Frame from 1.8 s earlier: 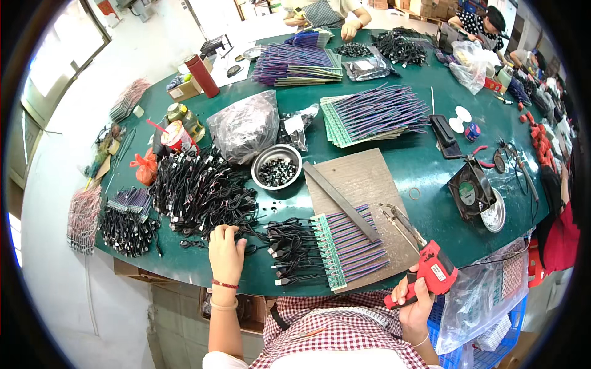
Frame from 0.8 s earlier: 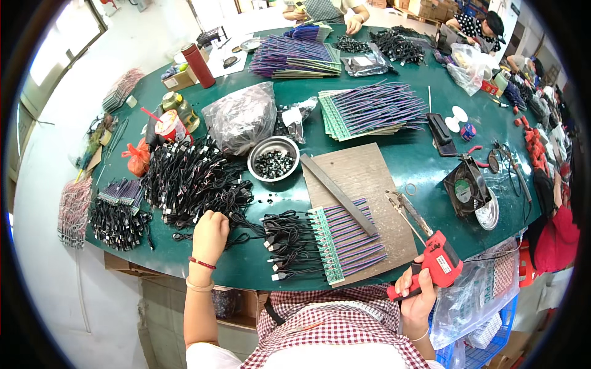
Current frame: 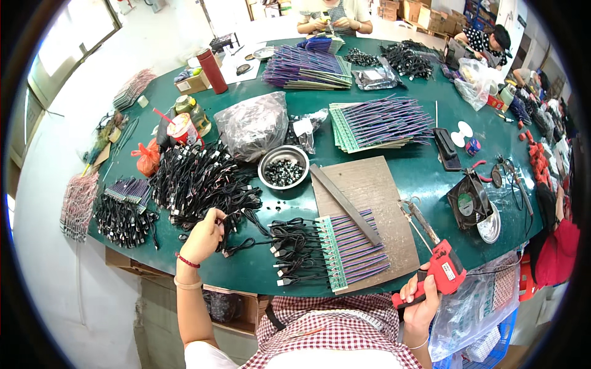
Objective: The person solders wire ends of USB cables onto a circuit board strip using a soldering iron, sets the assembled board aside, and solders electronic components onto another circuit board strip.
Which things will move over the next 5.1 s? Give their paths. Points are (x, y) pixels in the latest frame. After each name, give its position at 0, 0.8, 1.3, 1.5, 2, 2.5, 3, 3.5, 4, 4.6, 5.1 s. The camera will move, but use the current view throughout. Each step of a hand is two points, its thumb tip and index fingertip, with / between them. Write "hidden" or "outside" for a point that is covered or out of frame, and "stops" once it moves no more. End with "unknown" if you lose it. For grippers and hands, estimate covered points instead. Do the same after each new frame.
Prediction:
red soldering gun: (444, 267) (375, 269) (374, 268) (376, 266) (377, 272) (375, 271) (372, 275) (371, 271) (385, 256) (373, 261) (384, 257)
black USB cable: (223, 236) (342, 288) (330, 287) (333, 289) (332, 293) (332, 292) (329, 291) (330, 292) (315, 283) (326, 289) (327, 288)
left hand: (224, 223)/(226, 218) (342, 293)/(341, 288) (339, 286)/(337, 282) (341, 289)/(339, 282) (339, 294)/(338, 291) (342, 293)/(341, 288) (338, 291)/(336, 288) (339, 292)/(338, 287) (330, 282)/(327, 283) (335, 286)/(333, 286) (333, 289)/(333, 284)
right hand: (433, 274)/(426, 266) (352, 289)/(360, 276) (346, 287)/(356, 276) (348, 285)/(356, 275) (346, 293)/(351, 283) (350, 289)/(353, 285) (349, 292)/(357, 277) (347, 291)/(354, 278) (357, 278)/(359, 272) (348, 284)/(351, 276) (355, 281)/(356, 274)

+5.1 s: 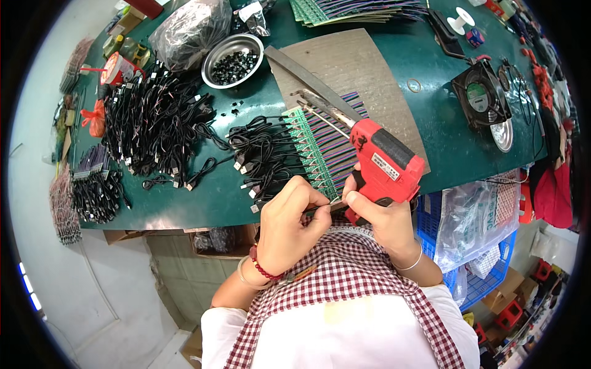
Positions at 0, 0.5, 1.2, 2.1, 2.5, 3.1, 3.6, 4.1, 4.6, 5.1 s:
red soldering gun: (384, 160) (382, 170) (414, 242) (412, 243) (419, 243) (413, 249) (424, 247) (449, 222) (460, 208) (382, 176)
black USB cable: (312, 211) (309, 208) (302, 176) (303, 176) (303, 177) (304, 178) (305, 178) (263, 206) (273, 198) (273, 198)
black USB cable: (203, 171) (203, 171) (203, 171) (203, 171) (203, 171) (203, 171) (203, 171) (203, 171) (177, 180) (307, 209)
left hand: (321, 209)/(319, 204) (316, 205)/(316, 199) (314, 192)/(312, 189) (315, 191)/(313, 188) unknown
right hand: (349, 197)/(349, 186) (352, 201)/(353, 191) (391, 257)/(402, 240) (389, 258)/(400, 238) (394, 259)/(404, 240) (390, 261)/(401, 246) (396, 262)/(404, 247) (428, 235)/(426, 211) (442, 217)/(437, 196) (346, 212)/(357, 174)

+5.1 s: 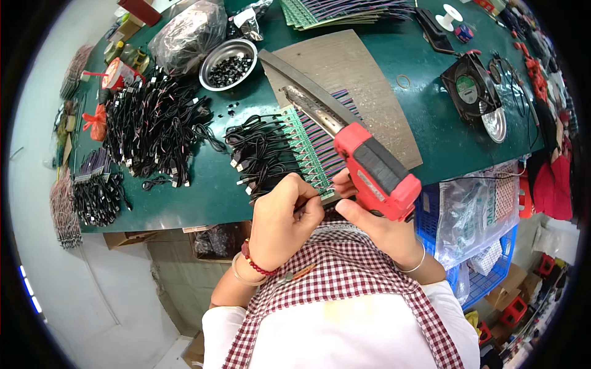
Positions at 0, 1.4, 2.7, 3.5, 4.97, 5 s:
red soldering gun: (373, 171) (377, 169) (378, 171) (418, 241) (418, 248) (418, 248)
black USB cable: (302, 206) (311, 216) (316, 219) (303, 179) stops
left hand: (311, 200)/(306, 197) (326, 210)/(322, 207) (324, 213)/(323, 209) (311, 198)/(310, 194) stops
right hand: (339, 206)/(349, 170) (344, 203)/(345, 193) (344, 204)/(344, 188) (395, 258)/(400, 250) (389, 265)/(400, 247) (390, 266)/(401, 246)

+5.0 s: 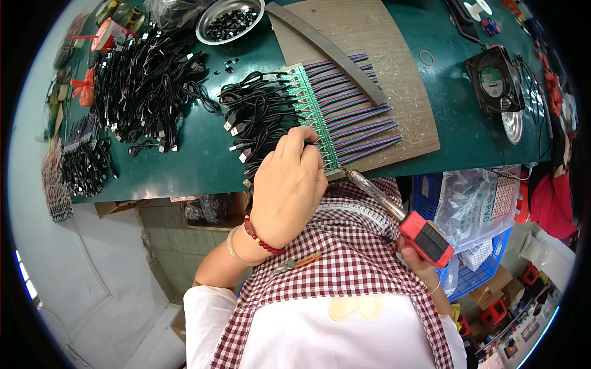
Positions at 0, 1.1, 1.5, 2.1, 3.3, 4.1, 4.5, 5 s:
red soldering gun: (423, 236) (449, 104) (439, 82) (463, 67) (506, 127) (529, 171) (566, 170) (447, 28)
green circuit board strip with ribbon wires and USB cables: (316, 118) (316, 118) (318, 121) (87, 168) (76, 135) (68, 144) stops
green circuit board strip with purple ribbon wires: outside outside outside outside outside outside (390, 124) (366, 111)
flat metal bar: (331, 51) (331, 51) (331, 51) (331, 51) (331, 51) (331, 51) (331, 51) (337, 19)
black USB cable: (309, 145) (253, 175) (280, 172) (174, 188) hidden hidden hidden hidden
left hand: (314, 170)/(313, 165) (315, 167)/(313, 155) (292, 79)/(284, 78) (64, 161)/(70, 152) (69, 99)/(66, 101) outside (308, 129)/(305, 124) (297, 119)/(302, 123)
right hand: (392, 252)/(404, 232) (445, 122)/(415, 95) (432, 92)/(409, 80) (459, 77)/(441, 68) (498, 136)/(485, 118) (521, 181)/(512, 159) (555, 180)/(547, 147) (441, 29)/(428, 32)

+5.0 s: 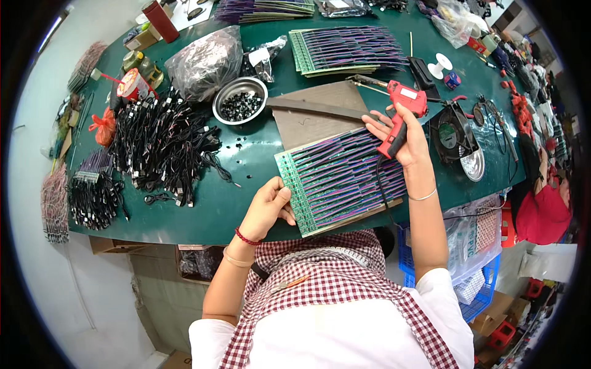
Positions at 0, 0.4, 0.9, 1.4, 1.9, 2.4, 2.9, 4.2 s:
red soldering gun: (405, 101) (403, 100) (419, 93) (423, 172) (460, 173) (467, 172) (429, 173) (383, 185)
flat metal bar: (320, 108) (322, 109) (323, 107) (314, 134) stops
handful of small black components: hidden hidden hidden hidden (251, 105) (248, 159) (234, 159) (234, 159)
left hand: (290, 188)/(294, 191) (294, 190)/(296, 189) (293, 190)/(294, 190) (292, 190)/(290, 193) (250, 106)/(250, 102) (257, 162)/(257, 157) (264, 174)/(266, 168) (277, 167)/(278, 171)
right hand: (400, 104)/(391, 107) (397, 102)/(389, 107) (409, 101)/(397, 103) (412, 179)/(399, 168) (449, 181)/(437, 169) (455, 181)/(443, 170) (404, 195)/(405, 174) (364, 205)/(364, 192)

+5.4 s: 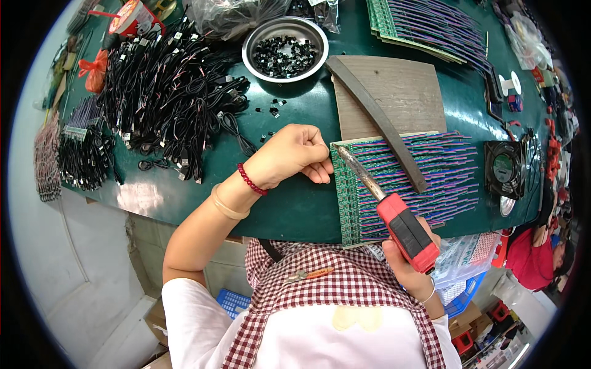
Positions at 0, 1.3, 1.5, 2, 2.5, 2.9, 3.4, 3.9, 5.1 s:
red soldering gun: (406, 231) (411, 231) (410, 237) (411, 234) (413, 234) (449, 237) (443, 221) (430, 220) (424, 238)
small black electronic component: hidden hidden hidden hidden hidden hidden hidden (382, 251) (329, 159)
right hand: (380, 243)/(396, 225) (383, 244)/(400, 222) (381, 247)/(397, 228) (383, 248)/(398, 224) (385, 249)/(399, 228) (412, 251)/(420, 224) (431, 240)/(415, 218) (388, 246)/(395, 228) (392, 254)/(393, 247)

